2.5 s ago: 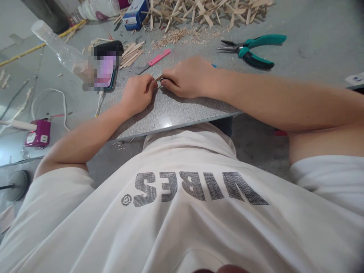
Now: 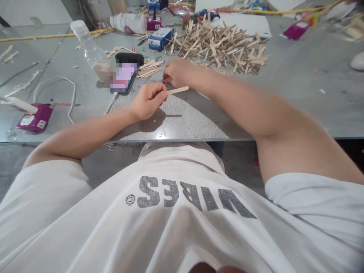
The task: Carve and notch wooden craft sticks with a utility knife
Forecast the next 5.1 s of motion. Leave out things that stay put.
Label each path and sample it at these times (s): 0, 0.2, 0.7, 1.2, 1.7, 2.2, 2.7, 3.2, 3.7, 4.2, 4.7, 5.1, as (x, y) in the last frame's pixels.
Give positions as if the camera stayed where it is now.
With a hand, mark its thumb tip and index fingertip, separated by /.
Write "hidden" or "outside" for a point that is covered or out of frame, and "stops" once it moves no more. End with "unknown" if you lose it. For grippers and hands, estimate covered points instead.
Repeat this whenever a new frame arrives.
pink folding knife: (165, 79) (163, 79) (184, 87) (184, 105) (187, 109) (186, 110) (186, 113) (185, 115) (185, 107) (190, 105) (190, 105) (183, 111)
blue utility knife: (201, 87) (205, 87) (216, 86) stops
wooden craft stick: (175, 91) (176, 89) (162, 68) (166, 74) (169, 76) (168, 77) (168, 79) (168, 79) (171, 78) stops
left hand: (169, 94)/(161, 102) (171, 94)/(164, 101) (167, 82)/(151, 92) (170, 80)/(158, 95) (171, 85)/(163, 100) (166, 88)/(166, 101) (165, 93)/(165, 103) (166, 94)/(165, 104) (168, 88)/(166, 101) (170, 84)/(166, 100) stops

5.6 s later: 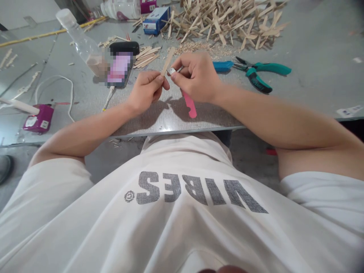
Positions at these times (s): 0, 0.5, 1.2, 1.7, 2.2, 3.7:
pink folding knife: (187, 96) (193, 104) (202, 110) (201, 113) hidden (221, 114)
wooden craft stick: (167, 64) (169, 70) (170, 74) (169, 78) (172, 106) (175, 110)
left hand: (169, 69)/(164, 91) (167, 83)/(167, 93) (164, 91)/(164, 100) (158, 94)/(164, 102) (169, 106)/(162, 117) (176, 120)/(176, 110)
right hand: (161, 80)/(175, 80) (174, 84)/(171, 90) (173, 88)/(172, 87) (175, 93)/(174, 95) unknown

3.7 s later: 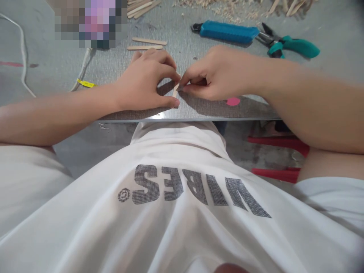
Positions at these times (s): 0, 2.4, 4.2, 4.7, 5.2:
pink folding knife: (230, 101) (223, 97) hidden hidden (231, 92)
left hand: (176, 104)/(177, 90) (177, 107)/(178, 93) (174, 107)/(175, 91) (171, 109)/(173, 89) (169, 110)/(170, 87)

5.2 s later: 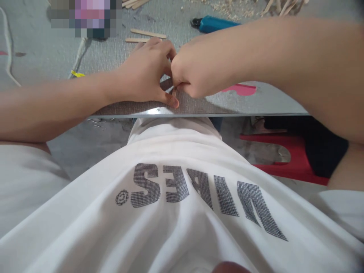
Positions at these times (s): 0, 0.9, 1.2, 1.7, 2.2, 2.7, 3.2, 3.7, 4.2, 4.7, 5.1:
pink folding knife: (233, 89) (198, 78) (198, 76) (195, 77) (198, 73) (201, 68) (205, 65) (196, 71) (206, 64) (205, 60) (207, 60)
wooden craft stick: (174, 92) (168, 2) (171, 3) (171, 10) (173, 7) (175, 6) (174, 7) (174, 8) (176, 7) (175, 8) (178, 10)
left hand: (169, 107)/(171, 83) (183, 30)/(169, 49) (183, 33)/(175, 46) (175, 43)/(172, 49) (174, 38)/(169, 60) (182, 34)/(173, 57) (186, 44)/(173, 54) (177, 41)/(168, 54) (174, 42)/(170, 55) (181, 43)/(168, 53) (183, 47)/(168, 56)
right hand: (183, 91)/(188, 82) (179, 30)/(178, 46) (178, 34)/(177, 47) (177, 39)/(177, 54) (174, 39)/(181, 49) (167, 41)/(176, 46) (164, 25)/(175, 46) (165, 36)/(177, 46) (171, 14)/(180, 38) (175, 12)/(183, 33) (170, 15)/(190, 32)

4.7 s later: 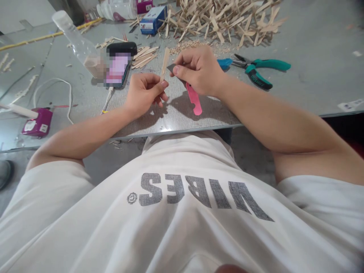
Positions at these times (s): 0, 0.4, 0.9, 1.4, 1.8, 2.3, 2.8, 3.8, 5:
pink folding knife: (190, 91) (190, 92) (190, 95) (190, 96) (192, 96) (196, 99) (197, 97) (211, 108) (210, 108)
wooden craft stick: (164, 67) (167, 68) (167, 70) (168, 69) (168, 69) (170, 71) (170, 73) (173, 106) (172, 105)
left hand: (172, 83)/(164, 91) (174, 85)/(164, 92) (167, 87)/(164, 96) (171, 85)/(164, 93) (173, 85)/(163, 92) (168, 87)/(164, 91) (167, 83)/(163, 92) (163, 102)/(162, 110) (161, 102)/(162, 105)
right hand: (163, 72)/(172, 78) (160, 75)/(175, 78) (161, 84)/(173, 87) (170, 82)/(172, 85) (166, 84)/(172, 90) (164, 86)/(173, 89) (168, 84)/(172, 86) (172, 106)/(179, 106) (175, 104)/(180, 108)

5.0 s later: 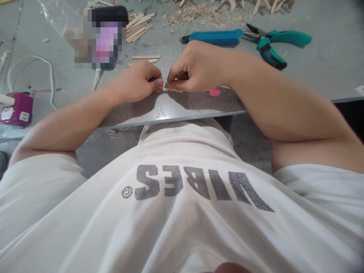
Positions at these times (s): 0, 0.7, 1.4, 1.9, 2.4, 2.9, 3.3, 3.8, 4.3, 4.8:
pink folding knife: (213, 92) (201, 76) (189, 81) (189, 82) (187, 83) (187, 85) (194, 62) (192, 74) (190, 77) (202, 69)
wooden craft stick: (170, 89) (166, 49) (167, 33) (168, 36) (170, 35) (171, 34) (163, 41) (161, 38) (166, 37) (141, 31)
left hand: (158, 85)/(158, 89) (157, 58)/(155, 68) (163, 54)/(154, 74) (169, 60)/(161, 77) (165, 63)/(165, 76) (166, 62)/(154, 81) (166, 57)/(166, 68) (164, 57)/(164, 65) (163, 59)/(162, 70) (131, 52)/(126, 48)
right hand: (173, 87)/(179, 92) (176, 55)/(186, 52) (158, 63)/(174, 54) (153, 61)/(175, 55) (151, 55)/(169, 68) (150, 58)/(170, 63) (160, 28)/(184, 38) (162, 52)/(181, 52) (155, 57)/(176, 60) (176, 52)/(188, 55)

